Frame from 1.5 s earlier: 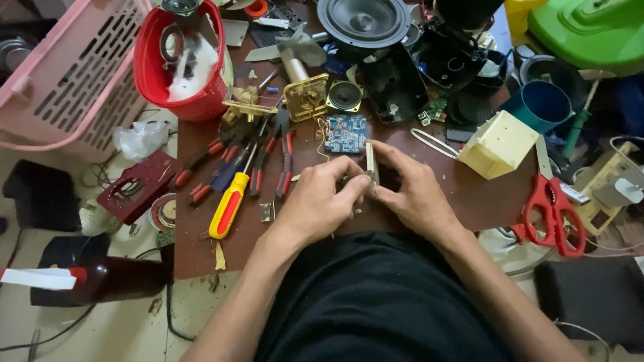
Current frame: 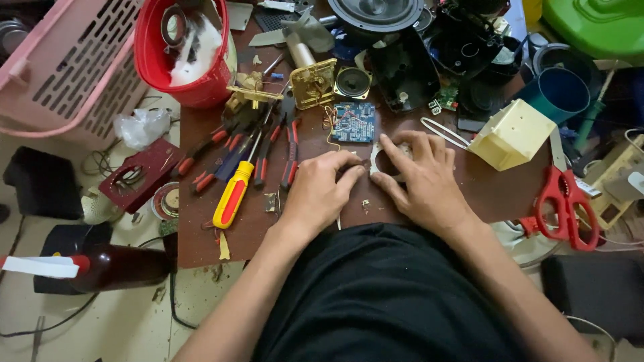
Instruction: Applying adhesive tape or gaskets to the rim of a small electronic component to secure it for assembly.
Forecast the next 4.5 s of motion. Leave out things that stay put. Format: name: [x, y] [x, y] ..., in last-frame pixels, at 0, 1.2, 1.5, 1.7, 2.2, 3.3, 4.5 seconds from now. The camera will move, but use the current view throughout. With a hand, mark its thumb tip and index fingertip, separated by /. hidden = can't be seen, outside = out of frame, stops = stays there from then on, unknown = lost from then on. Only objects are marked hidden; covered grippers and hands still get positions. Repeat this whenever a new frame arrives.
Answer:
cream square plastic frame with round hole: [390, 161] [388, 154] [388, 154] [392, 148] stops
double-edge razor blade: [362, 162] [365, 155] [364, 159] [361, 158] [366, 148] stops
left hand: [360, 167]/[366, 164] [360, 161]/[364, 170] [359, 163]/[361, 175] [356, 163]/[361, 170] [364, 154]/[369, 159] [364, 153]/[367, 155] [363, 151]/[367, 151]
right hand: [375, 177]/[381, 137] [375, 167]/[376, 138] [375, 169]/[374, 139] [379, 161]/[381, 134] [375, 163]/[376, 138] [376, 161]/[377, 137] [381, 156]/[379, 134]

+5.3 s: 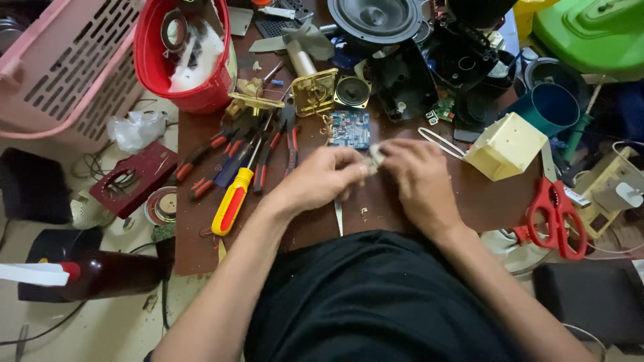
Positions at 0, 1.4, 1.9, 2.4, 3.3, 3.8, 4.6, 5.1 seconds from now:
cream square plastic frame with round hole: [382, 158] [382, 171] [379, 164] [377, 164] stops
double-edge razor blade: [369, 165] [364, 160] [365, 157] [362, 163] [362, 154] [359, 159] stops
left hand: [365, 168]/[372, 176] [359, 155]/[366, 159] [364, 159]/[367, 166] [358, 166]/[362, 176] [360, 157]/[361, 163] [357, 164]/[360, 175] stops
right hand: [384, 161]/[380, 158] [373, 184]/[375, 148] [375, 179]/[376, 138] [372, 185]/[376, 137] [367, 194]/[372, 142] stops

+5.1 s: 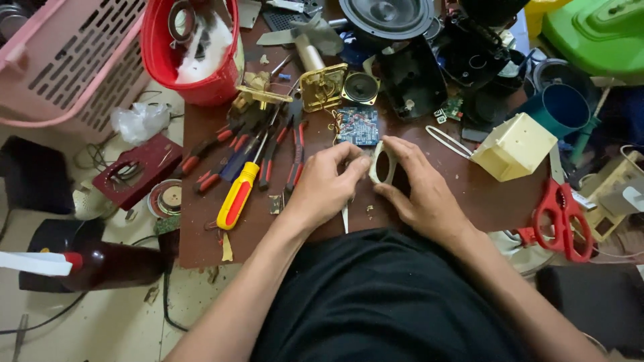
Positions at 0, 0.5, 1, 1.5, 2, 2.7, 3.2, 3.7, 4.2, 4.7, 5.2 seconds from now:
double-edge razor blade: [367, 155] [367, 155] [366, 163] [367, 162] [366, 155] [360, 152] [362, 156] [367, 154] [368, 156] [368, 157] [373, 172]
left hand: [368, 160]/[369, 169] [368, 161]/[368, 172] [364, 168]/[364, 180] [368, 168]/[369, 174] [364, 160]/[369, 165] [356, 156]/[362, 162] [356, 157]/[359, 159] [367, 159]/[367, 162] [366, 156]/[368, 160] [366, 161]/[366, 167] [372, 170]/[373, 176]
right hand: [375, 187]/[383, 137] [377, 187]/[384, 138] [377, 185]/[384, 136] [377, 185]/[385, 136] [386, 175]/[393, 125] [379, 186]/[378, 160] [374, 167]/[383, 169] [378, 166]/[385, 169] [377, 166]/[391, 173] [377, 167]/[393, 175] [381, 156]/[399, 167]

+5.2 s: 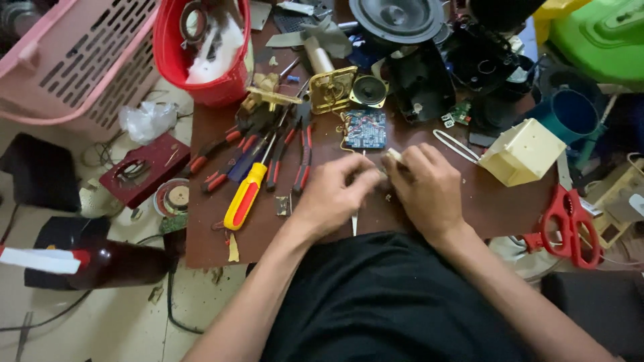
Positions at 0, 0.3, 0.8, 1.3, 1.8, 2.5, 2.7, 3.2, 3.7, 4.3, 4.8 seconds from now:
cream square plastic frame with round hole: [395, 161] [396, 165] [390, 170] [389, 178] [389, 179] [390, 181] [393, 173] [401, 171] [402, 174] [411, 166] [411, 173]
double-edge razor blade: [380, 174] [363, 152] [373, 156] [372, 156] [369, 154] [367, 156] [368, 157] [370, 155] [371, 156] [371, 157] [373, 162]
left hand: [380, 172]/[380, 178] [363, 157]/[368, 167] [371, 158]/[374, 168] [371, 157]/[374, 168] [370, 158]/[370, 171] [367, 158]/[368, 173] [368, 160]/[369, 175] [371, 160]/[376, 168] [370, 161]/[375, 169] [376, 161]/[376, 160] [377, 162]/[380, 159]
right hand: [387, 158]/[406, 169] [388, 157]/[390, 151] [380, 169]/[382, 160] [378, 168]/[375, 167] [377, 168]/[375, 166] [376, 170]/[375, 168] [384, 161]/[380, 156] [395, 150]/[392, 137] [396, 151]/[395, 142] [415, 144]/[417, 138] [415, 146]/[419, 145]

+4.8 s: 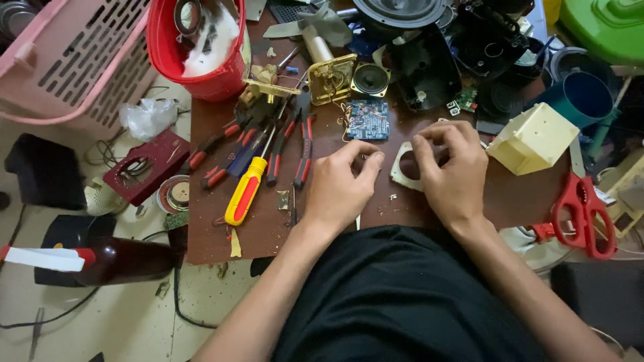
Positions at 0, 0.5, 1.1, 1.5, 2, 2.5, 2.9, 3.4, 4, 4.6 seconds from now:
cream square plastic frame with round hole: [414, 167] [413, 168] [415, 171] [415, 171] [415, 171] [415, 171] [416, 178] [434, 166] [395, 164] [410, 183]
double-edge razor blade: [374, 156] [373, 159] [373, 173] [382, 170] [381, 173] [375, 171] [375, 171] [375, 171] [375, 171] hidden
slim metal tweezers: [363, 178] [363, 178] [363, 178] [363, 178] [363, 178] [363, 178] [363, 178] [363, 178] [345, 151] [358, 169]
flat pointed silver tool: [357, 203] [357, 203] [357, 203] [357, 203] [357, 203] [357, 203] [357, 203] [352, 181] [347, 197] hidden
left hand: [378, 156]/[381, 153] [380, 158]/[382, 157] [378, 161]/[380, 166] [379, 161]/[381, 165] [379, 162]/[381, 167] [375, 158]/[376, 156] [357, 175]/[350, 168] [364, 168]/[351, 164] [348, 154]/[348, 144] [384, 155]/[368, 161]
right hand: [418, 139]/[422, 137] [414, 146]/[415, 141] [641, 92]/[614, 93] [602, 105]/[612, 99] [604, 97]/[596, 99] [437, 144]/[444, 116] [398, 175]/[435, 162] [415, 163]/[425, 163] [401, 163]/[418, 146] [404, 180]/[417, 178]

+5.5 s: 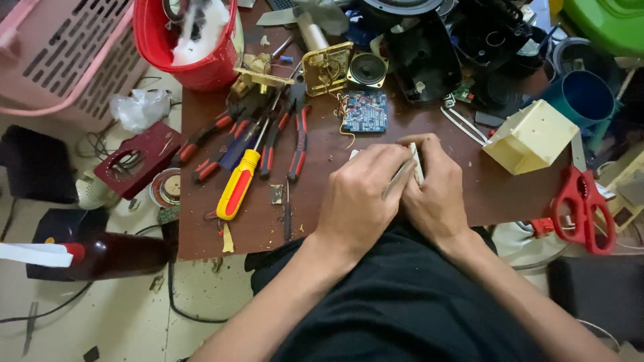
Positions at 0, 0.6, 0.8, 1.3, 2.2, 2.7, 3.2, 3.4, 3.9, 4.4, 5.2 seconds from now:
slim metal tweezers: [397, 177] [392, 170] [397, 172] [388, 169] [388, 167] [387, 167] [390, 165] [385, 161] [387, 164] [383, 166] [377, 161]
left hand: [411, 163]/[412, 159] [407, 159]/[407, 142] [415, 159]/[413, 153] [407, 157]/[406, 159] [405, 156]/[403, 159] [405, 157]/[402, 160] [408, 154]/[404, 158] [406, 152]/[401, 156] [406, 154]/[403, 157] [394, 153]/[393, 156] [397, 152]/[394, 155]

